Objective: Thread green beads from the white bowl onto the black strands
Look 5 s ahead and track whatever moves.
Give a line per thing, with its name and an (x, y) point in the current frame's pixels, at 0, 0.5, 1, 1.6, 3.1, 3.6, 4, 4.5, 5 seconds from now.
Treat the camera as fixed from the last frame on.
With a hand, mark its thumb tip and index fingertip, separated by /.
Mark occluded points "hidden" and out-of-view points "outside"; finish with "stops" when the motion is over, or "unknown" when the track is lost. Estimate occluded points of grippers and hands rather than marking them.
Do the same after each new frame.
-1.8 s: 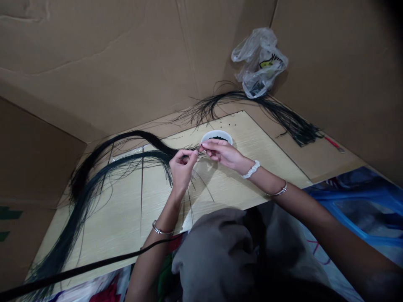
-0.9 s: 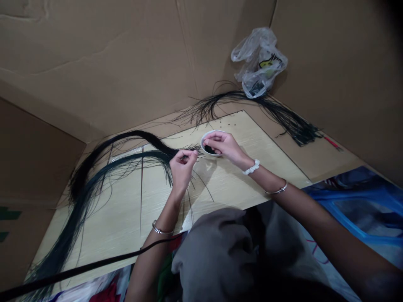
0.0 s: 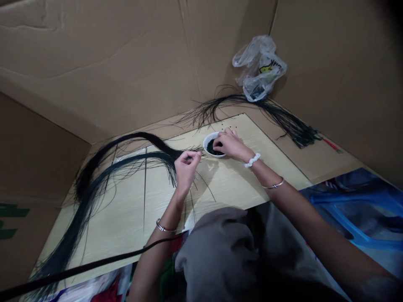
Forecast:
right hand: (214, 147)/(214, 149) (206, 146)/(205, 147) (205, 147)/(203, 148) (207, 147)/(204, 149) (208, 151)/(207, 154) (209, 151)/(205, 152) (208, 152)/(203, 153) stops

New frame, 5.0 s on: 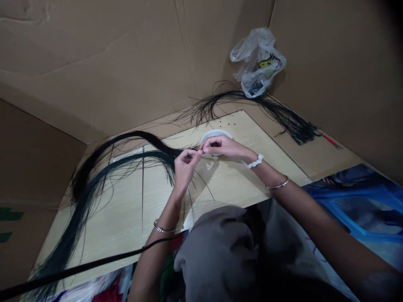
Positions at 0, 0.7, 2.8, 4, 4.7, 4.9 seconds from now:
right hand: (204, 152)/(203, 154) (203, 149)/(203, 152) (204, 178)/(200, 180) (211, 144)/(211, 147) (209, 141)/(207, 142) (207, 141)/(203, 142)

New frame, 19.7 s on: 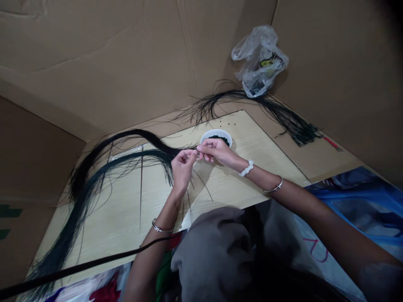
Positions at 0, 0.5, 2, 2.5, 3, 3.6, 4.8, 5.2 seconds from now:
right hand: (197, 148)/(200, 153) (199, 143)/(201, 149) (213, 144)/(213, 148) (202, 145)/(201, 147) (202, 144)/(200, 144) (198, 144)/(198, 143) stops

